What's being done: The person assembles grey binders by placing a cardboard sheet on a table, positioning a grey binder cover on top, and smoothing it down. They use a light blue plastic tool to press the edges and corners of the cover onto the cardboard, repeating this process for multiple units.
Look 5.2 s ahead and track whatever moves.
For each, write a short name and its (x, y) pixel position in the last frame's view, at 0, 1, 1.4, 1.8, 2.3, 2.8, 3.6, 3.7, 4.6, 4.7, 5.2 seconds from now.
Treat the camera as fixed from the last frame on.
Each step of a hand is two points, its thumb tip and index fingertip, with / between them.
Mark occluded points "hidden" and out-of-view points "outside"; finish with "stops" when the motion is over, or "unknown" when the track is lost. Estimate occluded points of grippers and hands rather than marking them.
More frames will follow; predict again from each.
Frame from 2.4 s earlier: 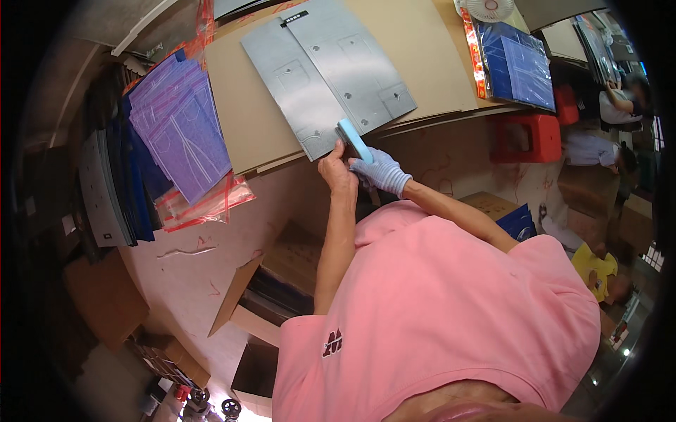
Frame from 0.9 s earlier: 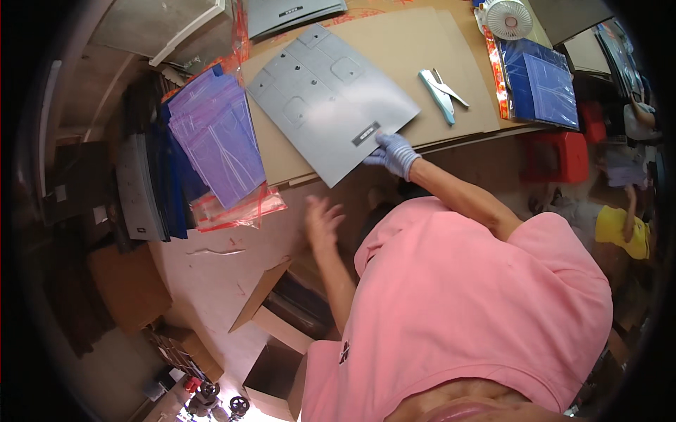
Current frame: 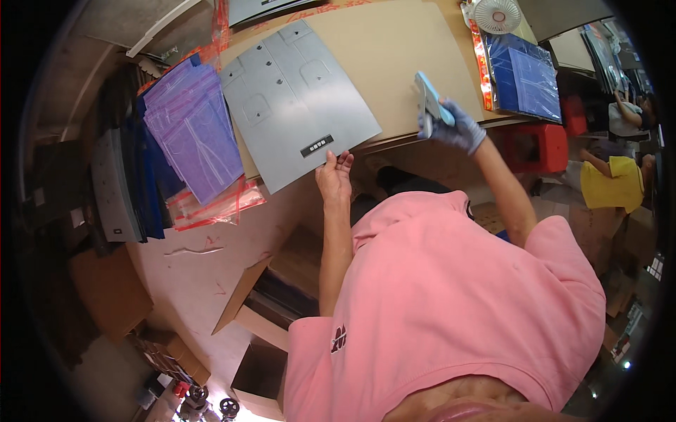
grey shirt-print folded cardboard cover: (296, 103) (301, 100) (313, 85) (318, 86) (318, 89) (313, 46) outside outside (240, 8) stops
light blue plier stapler: (431, 99) (372, 133) (387, 127) (355, 152) (356, 160) (423, 33) outside outside hidden hidden hidden
grey shirt-print folded cardboard cover: (386, 63) (386, 63) (386, 63) (386, 63) (386, 63) (386, 63) (386, 63) (386, 63) (318, 72) (316, 73) (300, 70)
left hand: (329, 151)/(330, 149) (338, 142)/(346, 140) (307, 154)/(306, 151) (328, 152)/(320, 149) (322, 154)/(313, 148) (248, 138)/(246, 132) (235, 32)/(235, 28) (248, 23)/(246, 23) (253, 139)/(229, 143) (251, 136)/(231, 140) (227, 101)/(226, 81)
right hand: (440, 101)/(422, 108) (368, 155)/(376, 151) (380, 152)/(385, 150) (353, 177)/(364, 169) (358, 184)/(367, 183) (419, 43)/(434, 40) outside outside (366, 81)/(364, 59) (367, 80)/(365, 57) (367, 80)/(362, 62)

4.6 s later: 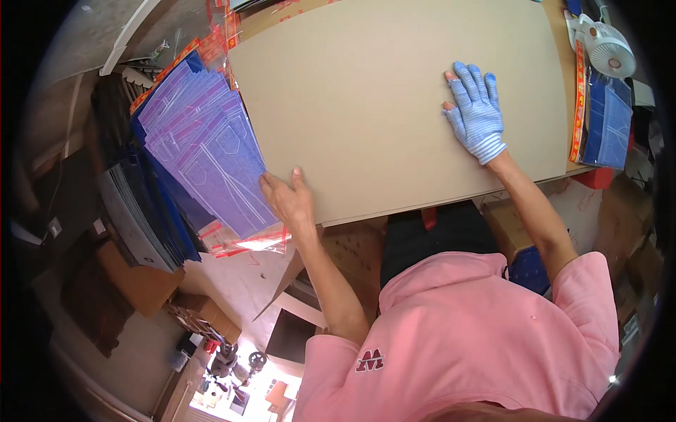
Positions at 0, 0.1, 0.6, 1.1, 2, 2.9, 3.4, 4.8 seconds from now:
grey shirt-print folded cardboard cover: (396, 111) (396, 112) (380, 120) (423, 112) (391, 128) (394, 105) (401, 96) (401, 98)
left hand: (294, 171)/(262, 173) (293, 170)/(265, 171) (258, 166)/(247, 118) (406, 126)/(378, 61) (437, 111)/(409, 85) (405, 136)/(361, 120) (410, 144)/(366, 129) (403, 142)/(364, 122)
right hand: (448, 103)/(449, 72) (450, 102)/(451, 70) (449, 100)/(444, 74) (443, 100)/(438, 74) (324, 56)/(313, 31) (347, 111)/(321, 65) (357, 122)/(325, 76) (345, 113)/(313, 66)

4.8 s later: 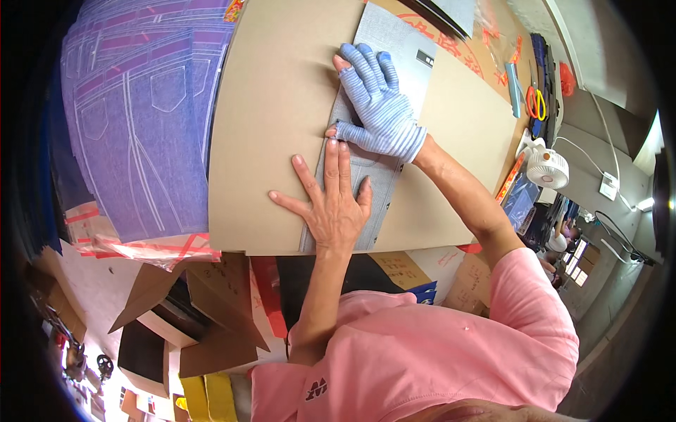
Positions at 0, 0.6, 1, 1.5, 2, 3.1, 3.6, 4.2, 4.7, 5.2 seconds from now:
grey shirt-print folded cardboard cover: (375, 137) (370, 146) (371, 167) (370, 147) (398, 152) (420, 163) (404, 157) (377, 142) stops
left hand: (363, 181)/(338, 146) (343, 186)/(327, 157) (305, 255)/(309, 235) (309, 259)/(315, 235) (331, 225)/(328, 199) (350, 190)/(356, 149) (365, 187)/(374, 151) (364, 187)/(377, 156) (364, 188)/(373, 159) (362, 189)/(370, 162)
right hand: (330, 128)/(336, 59) (309, 101)/(317, 55) (300, 218)/(294, 167) (354, 9)/outside (311, 227)/(306, 206) (508, 186)/(499, 175) (475, 173)/(494, 139) (391, 146)/(413, 117) unknown

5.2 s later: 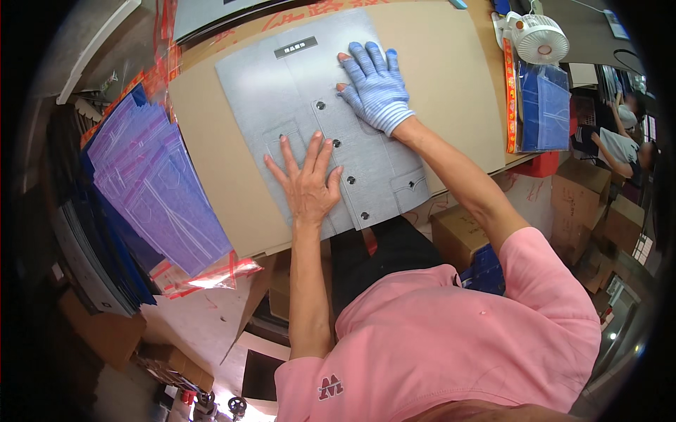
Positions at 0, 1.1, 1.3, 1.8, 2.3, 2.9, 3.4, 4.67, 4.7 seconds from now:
light blue plier stapler: (458, 3) (458, 3) (458, 3) (458, 3) (458, 3) outside outside (399, 219) (398, 218)
grey shirt-print folded cardboard cover: (322, 127) (329, 134) (329, 122) (321, 125) (324, 122) (327, 133) (335, 125) (336, 149) (336, 149)
left hand: (338, 169)/(328, 144) (352, 154)/(342, 119) (356, 147)/(348, 113) unknown
right hand: (340, 86)/(345, 55) (370, 178)/(358, 144) (392, 225)/(380, 195) (337, 42)/(332, 17) (403, 217)/(386, 193) outside outside (386, 241)/(395, 227) (386, 237)/(394, 225)

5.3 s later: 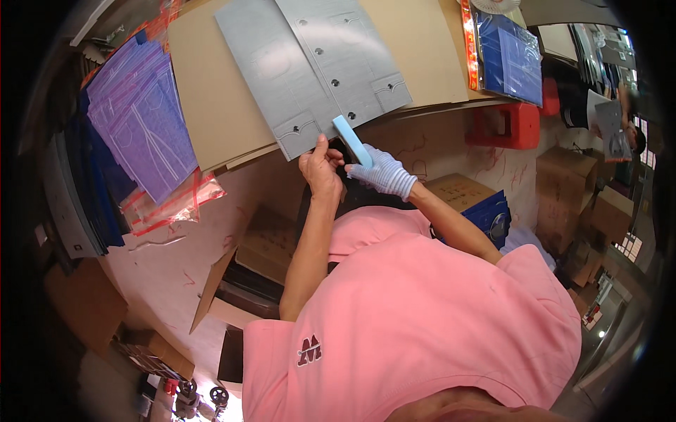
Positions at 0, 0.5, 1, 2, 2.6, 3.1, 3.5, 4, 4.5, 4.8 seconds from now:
light blue plier stapler: (352, 141) (344, 135) (416, 53) (422, 61) stops
grey shirt-print folded cardboard cover: (312, 65) (313, 65) (286, 94) (307, 36) (297, 69) (293, 66) (285, 68) stops
left hand: (320, 134)/(324, 140) (325, 133)/(326, 135) (287, 145)/(258, 141) (264, 172)/(271, 171) (286, 146)/(291, 144) (279, 143)/(287, 143) (309, 124)/(310, 125) stops
right hand: (347, 169)/(357, 161) (341, 162)/(347, 157) (411, 65)/(427, 63) (368, 72)/(361, 73) (344, 110)/(339, 118) (345, 108)/(340, 118) (337, 102)/(330, 111) (336, 96)/(320, 74) (362, 122)/(338, 111) (374, 99)/(358, 80)

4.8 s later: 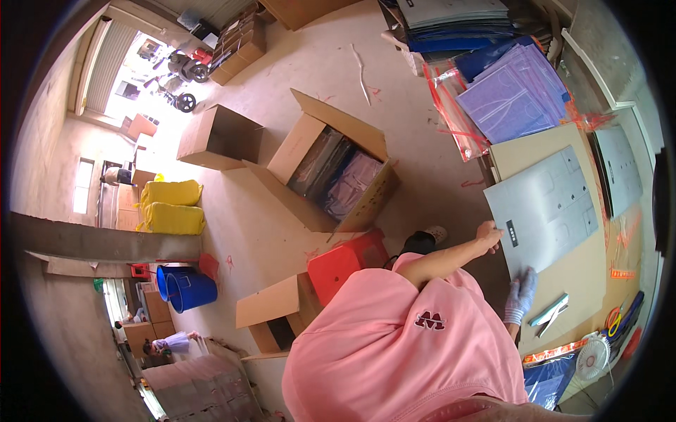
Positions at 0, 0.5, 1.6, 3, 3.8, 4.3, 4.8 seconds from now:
light blue plier stapler: (549, 312) (555, 306) (531, 306) (517, 287) (519, 287) (520, 292) (521, 293)
grey shirt-print folded cardboard cover: (544, 210) (544, 214) (545, 214) (540, 227) stops
left hand: (502, 231)/(500, 232) (503, 231)/(502, 233) (506, 237)/(505, 237) (500, 248)/(498, 254) (505, 255)/(506, 252) stops
right hand: (516, 283)/(531, 269) (545, 307)/(564, 310) (536, 311)/(534, 297) (493, 279)/(491, 285) (496, 277)/(493, 283) (496, 282)/(494, 287) (496, 282)/(496, 287)

